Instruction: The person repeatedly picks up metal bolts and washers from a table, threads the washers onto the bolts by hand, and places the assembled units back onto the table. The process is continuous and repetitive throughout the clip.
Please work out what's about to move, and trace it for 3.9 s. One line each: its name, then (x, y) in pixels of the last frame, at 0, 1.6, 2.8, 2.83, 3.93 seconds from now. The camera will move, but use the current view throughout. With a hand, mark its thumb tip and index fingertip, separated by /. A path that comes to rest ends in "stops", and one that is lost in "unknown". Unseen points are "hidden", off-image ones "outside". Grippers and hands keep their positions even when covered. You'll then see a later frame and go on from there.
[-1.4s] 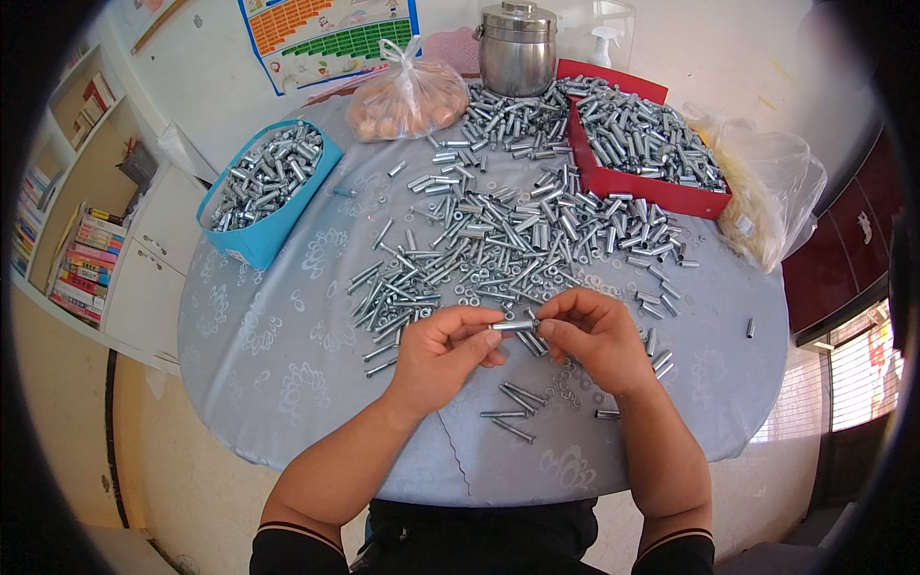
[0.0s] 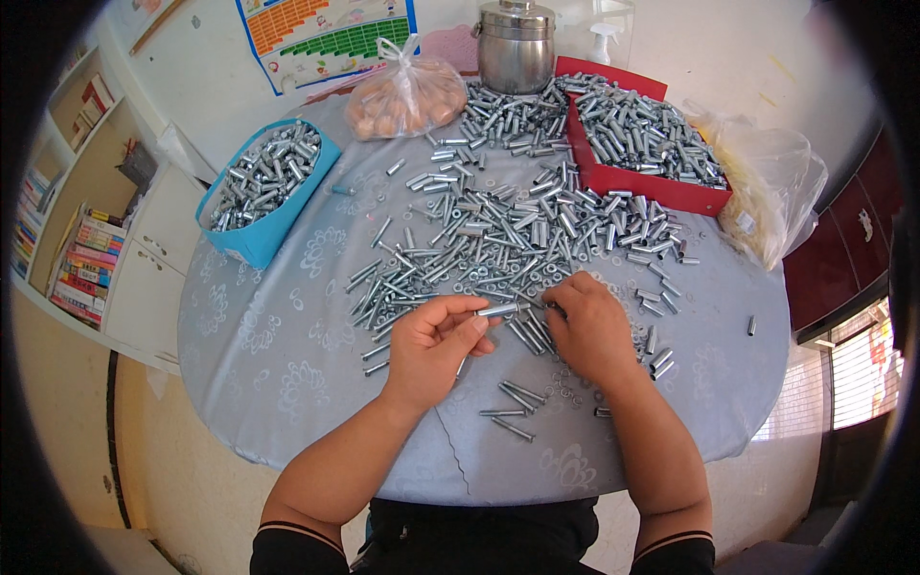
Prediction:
right hand: (558, 313)/(553, 301) (539, 322)/(538, 319) (536, 321)/(533, 308) (536, 321)/(533, 308) (535, 323)/(531, 321)

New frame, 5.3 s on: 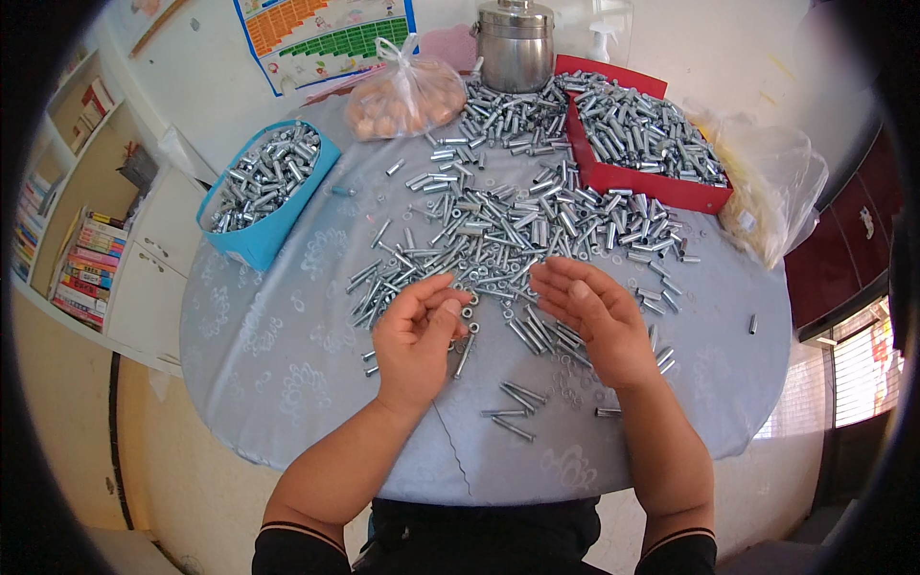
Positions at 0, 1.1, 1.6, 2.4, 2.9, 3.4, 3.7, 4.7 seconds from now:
steel bolt: (464, 356) (479, 346) (438, 327) (476, 305) (486, 308) (495, 323) (519, 338) (499, 294)
handful of metal sleeves: (617, 221) (617, 221) (617, 221) (616, 221) (583, 262) (582, 292) (585, 289) hidden
left hand: (452, 304)/(450, 279) (481, 352)/(473, 342) (465, 316)/(462, 315) (473, 318)/(470, 314) (475, 321)/(476, 310) (491, 334)/(492, 315) (515, 362)/(522, 344) (483, 301)/(491, 286)
right hand: (584, 274)/(558, 256) (657, 248)/(639, 251) (636, 255)/(634, 237) (578, 212)/(608, 206) (556, 269)/(563, 252) (562, 302)/(570, 284) (574, 295)/(578, 276) (571, 303)/(569, 281)

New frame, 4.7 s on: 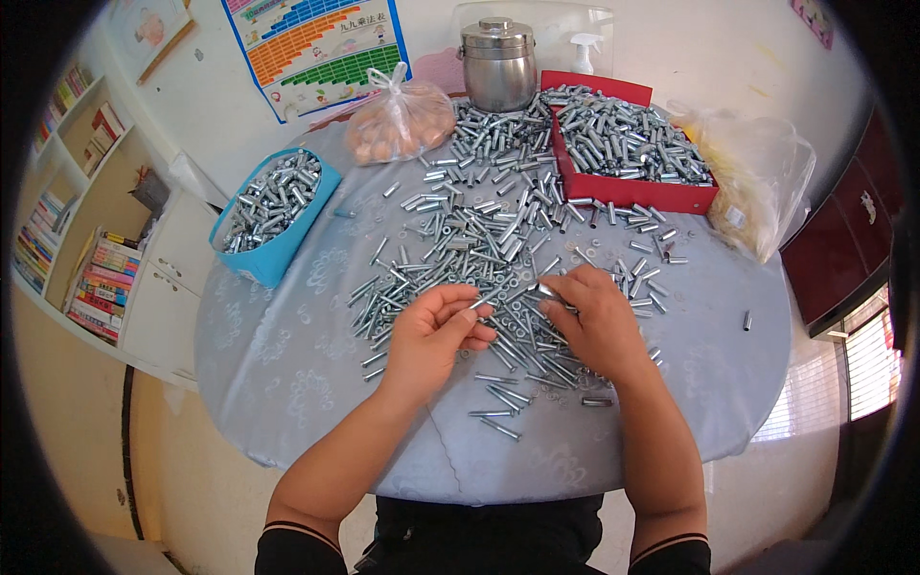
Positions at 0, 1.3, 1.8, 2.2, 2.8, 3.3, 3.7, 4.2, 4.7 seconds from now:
steel bolt: (482, 302) (483, 315) (500, 322) (478, 304) (480, 304) (484, 307) (488, 309) (490, 309) (495, 311)
metal sleeve: (548, 290) (521, 306) (503, 321) (477, 304) (479, 304) (482, 307) (485, 309) (487, 309) (492, 312)
left hand: (469, 310)/(476, 295) (475, 323)/(485, 304) (491, 338)/(498, 307) (463, 314)/(469, 297) (464, 315)/(469, 297) unknown
right hand: (553, 309)/(551, 288) (537, 311)/(535, 296) (528, 326)/(526, 311) (549, 310)/(552, 299) (552, 317)/(549, 307) (549, 302)/(545, 297) (548, 306)/(540, 301) (537, 306)/(543, 299) (533, 309)/(537, 304)

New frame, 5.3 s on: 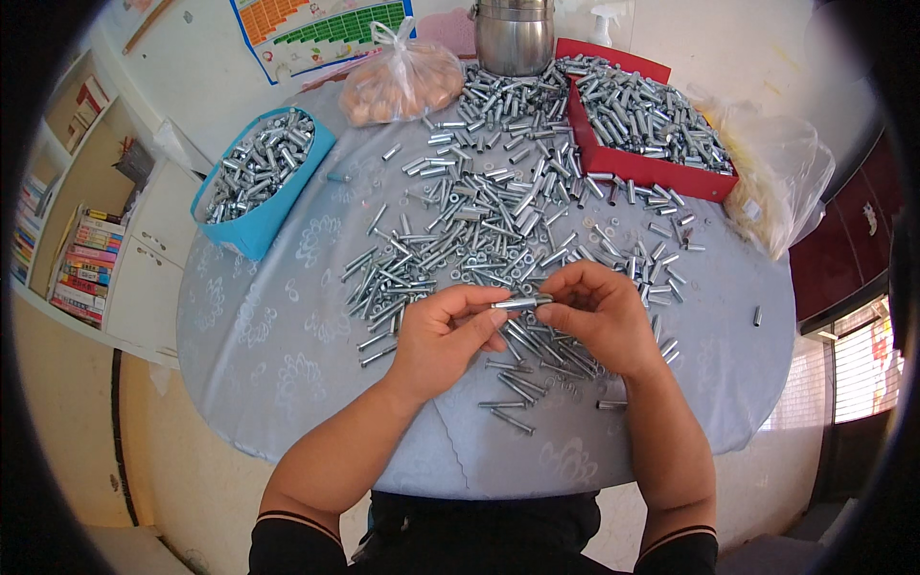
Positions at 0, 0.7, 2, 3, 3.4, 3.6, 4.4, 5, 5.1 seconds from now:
steel bolt: (517, 303) (511, 298) (516, 306) (511, 301) (515, 305) (517, 309) (517, 306) (503, 292) (503, 291)
metal sleeve: (516, 303) (508, 298) (513, 306) (509, 301) (514, 305) (516, 309) (515, 306) (502, 292) (500, 292)
small spring washer: hidden hidden hidden hidden (559, 304) (553, 310) (538, 305) hidden hidden
right hand: (544, 309)/(547, 297) (550, 309)/(544, 287) (549, 319)/(544, 295) (564, 382)/(557, 378) (563, 312)/(564, 307) (560, 312)/(558, 307) (553, 311)/(550, 300) (540, 309)/(536, 300) (550, 297)/(549, 290)

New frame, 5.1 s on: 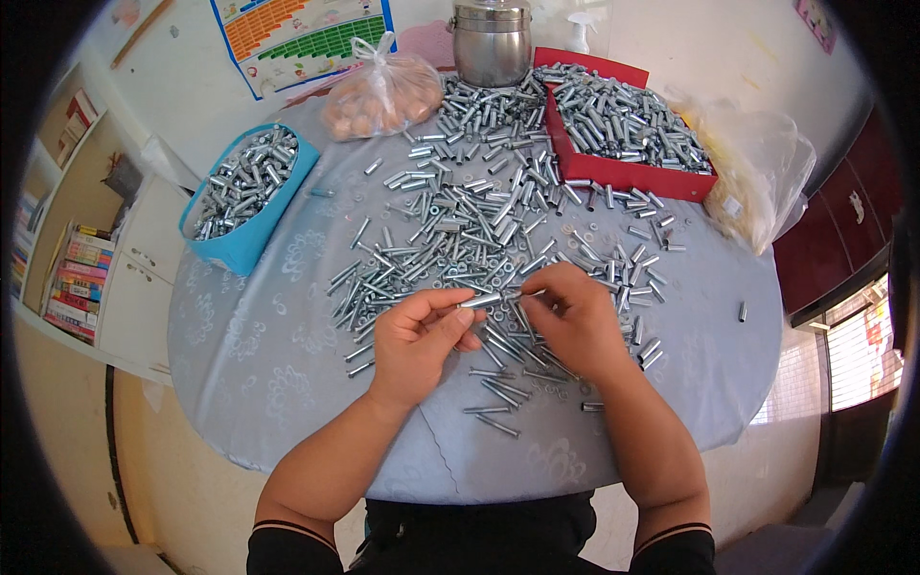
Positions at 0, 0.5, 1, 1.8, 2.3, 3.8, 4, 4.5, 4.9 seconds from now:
steel bolt: (484, 299) (492, 305) (497, 313) (496, 309) (497, 313) hidden hidden hidden hidden
metal sleeve: (482, 300) (490, 305) (496, 313) (493, 309) (495, 313) hidden hidden hidden hidden
left hand: (466, 314)/(473, 294) (472, 317)/(479, 297) (478, 324)/(486, 303) (475, 323)/(484, 302) (477, 325)/(486, 303) (452, 311)/(448, 276) (442, 303)/(440, 271) (475, 338)/(491, 329) (490, 363)/(499, 355)
right hand: (531, 303)/(530, 296) (525, 312)/(524, 291) (530, 305)/(530, 307) (532, 313)/(530, 304) (529, 322)/(528, 307) (543, 355)/(538, 347) (597, 249)/(576, 225) (595, 253)/(577, 248) (601, 251)/(585, 249)

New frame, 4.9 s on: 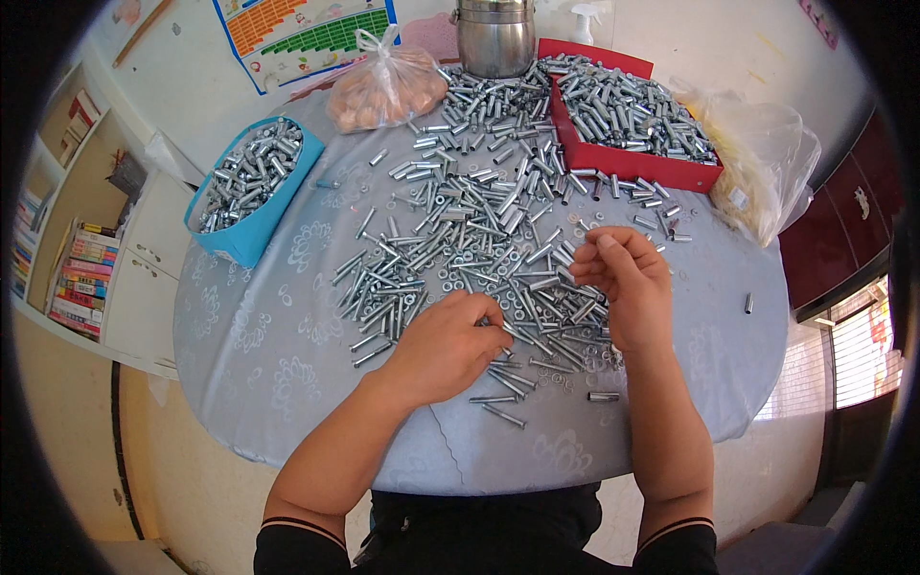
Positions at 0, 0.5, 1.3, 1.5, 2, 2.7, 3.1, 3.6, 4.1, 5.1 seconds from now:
steel bolt: (499, 328) (507, 326) (493, 306) (478, 283) (471, 280) (478, 286) (479, 285) (504, 296) (496, 301) (479, 293)
metal sleeve: (604, 395) (604, 395) (588, 358) (543, 280) (522, 279) (514, 282) (511, 281) (501, 295) (494, 301) (475, 293)
left hand: (496, 352)/(504, 345) (502, 341)/(507, 324) (482, 306)/(489, 287) (457, 284)/(462, 268) (452, 283)/(455, 267) (457, 289)/(466, 276) (460, 291)/(466, 278) (483, 309)/(491, 282) (481, 311)/(488, 288) (463, 303)/(467, 283)
right hand: (607, 239)/(590, 237) (574, 253)/(563, 258) (594, 374)/(587, 352) (559, 277)/(552, 264) (538, 283)/(539, 268) (533, 291)/(533, 272) (535, 293)/(534, 275) (523, 309)/(523, 291) (521, 311)/(522, 298) (545, 299)/(543, 290)

